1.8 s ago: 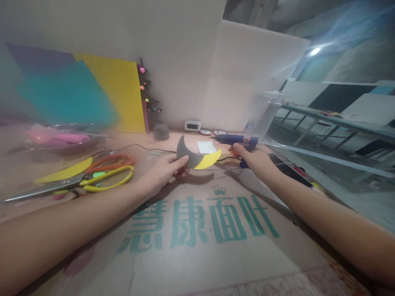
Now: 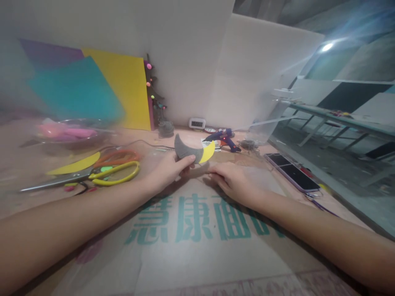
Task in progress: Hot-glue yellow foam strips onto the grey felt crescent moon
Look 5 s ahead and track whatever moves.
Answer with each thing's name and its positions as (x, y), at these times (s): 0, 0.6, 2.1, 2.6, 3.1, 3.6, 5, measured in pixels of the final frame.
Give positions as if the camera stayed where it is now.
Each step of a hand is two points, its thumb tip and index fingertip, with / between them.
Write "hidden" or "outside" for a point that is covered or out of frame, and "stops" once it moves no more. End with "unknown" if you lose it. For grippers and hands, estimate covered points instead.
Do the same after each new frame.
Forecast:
grey felt crescent moon with yellow foam: (193, 155) (195, 162) (196, 165) (204, 163) stops
thin twine string: (206, 173) (211, 165) (217, 170) hidden hidden hidden hidden
left hand: (196, 157)/(190, 167) (199, 168)/(196, 168) (194, 166)/(194, 170) (197, 155)/(189, 153) (200, 169)/(201, 163) stops
right hand: (210, 176)/(206, 175) (215, 168)/(214, 169) (216, 171)/(217, 161) (220, 169)/(220, 174) (218, 171)/(218, 176) stops

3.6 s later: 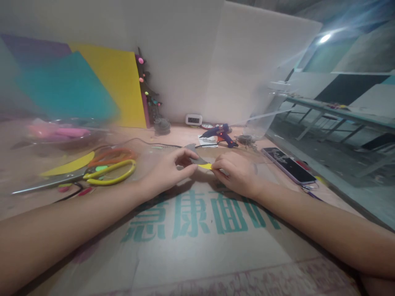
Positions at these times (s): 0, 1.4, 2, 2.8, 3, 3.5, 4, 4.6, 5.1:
grey felt crescent moon with yellow foam: (199, 160) (199, 160) (195, 154) (200, 161) (200, 162) (197, 154) stops
left hand: (196, 166)/(197, 161) (194, 166)/(198, 158) (191, 161)/(191, 157) (191, 166)/(195, 161) (192, 167)/(195, 161) (192, 161)/(193, 156) (187, 149)/(186, 146) (185, 154)/(188, 151) (194, 165)/(190, 136)
right hand: (215, 168)/(214, 172) (214, 168)/(214, 172) (211, 170)/(211, 167) (210, 166)/(210, 168) (209, 166)/(207, 168) (208, 167)/(212, 172) (212, 163)/(214, 169) stops

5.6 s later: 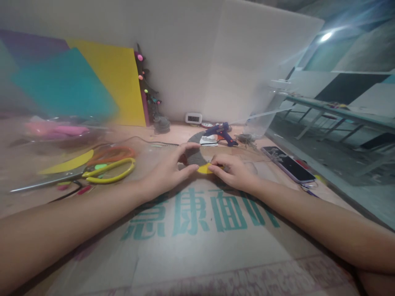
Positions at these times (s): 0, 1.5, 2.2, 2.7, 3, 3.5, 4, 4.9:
left hand: (197, 166)/(199, 148) (196, 159)/(197, 154) (198, 163)/(199, 161) (199, 168)/(200, 166) (199, 166)/(201, 165) (197, 160)/(198, 167) (199, 166)/(200, 165) (198, 162)/(199, 162)

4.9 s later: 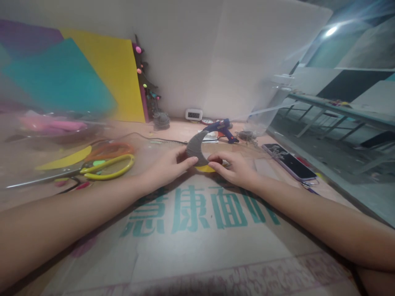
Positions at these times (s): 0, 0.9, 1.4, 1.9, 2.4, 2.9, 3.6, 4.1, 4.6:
right hand: (210, 163)/(209, 166) (210, 164)/(208, 165) (210, 163)/(207, 164) (214, 158)/(217, 160) (221, 154)/(215, 157) (223, 153)/(217, 153) (222, 156)/(216, 157) (214, 157)/(212, 158) (211, 160)/(211, 164)

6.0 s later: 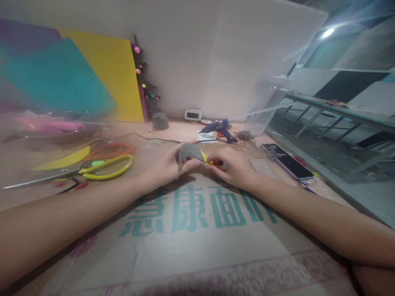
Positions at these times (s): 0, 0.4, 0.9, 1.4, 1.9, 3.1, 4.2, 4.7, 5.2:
grey felt crescent moon with yellow foam: (193, 152) (189, 148) (189, 145) (192, 147) (192, 147) hidden hidden (193, 146) (193, 146)
thin twine string: (209, 163) (201, 161) (206, 159) (200, 166) (211, 149) (211, 154) (224, 153) (224, 158) (225, 166)
left hand: (200, 161)/(199, 148) (190, 149)/(186, 159) (189, 146)/(187, 158) (191, 149)/(183, 161) (192, 150)/(182, 164) unknown
right hand: (208, 167)/(209, 165) (206, 173)/(208, 164) (208, 167)/(206, 169) (207, 171)/(204, 171) (218, 146)/(218, 150) (233, 166)/(232, 170) (263, 138)/(265, 133) unknown

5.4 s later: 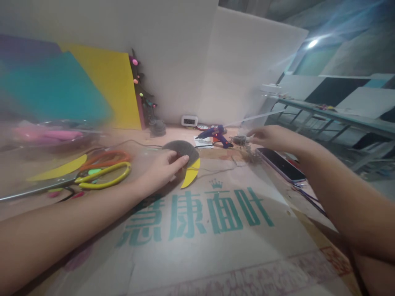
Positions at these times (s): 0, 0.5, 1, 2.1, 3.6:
grey felt crescent moon with yellow foam: (190, 152) (191, 153) (191, 153) (179, 146) (180, 145)
blue hot glue gun: (215, 133) (215, 133) (217, 134) (222, 158) (214, 164)
thin twine string: (221, 171) (221, 171) (221, 171) (200, 169) (200, 167)
left hand: (189, 157)/(181, 169) (190, 158)/(181, 168) (190, 159)/(181, 169) (181, 149)/(177, 157) (182, 148)/(180, 154)
right hand: (250, 140)/(247, 139) (229, 141)/(228, 130) (225, 145)/(222, 138) (213, 165)/(208, 167) (207, 171)/(214, 172)

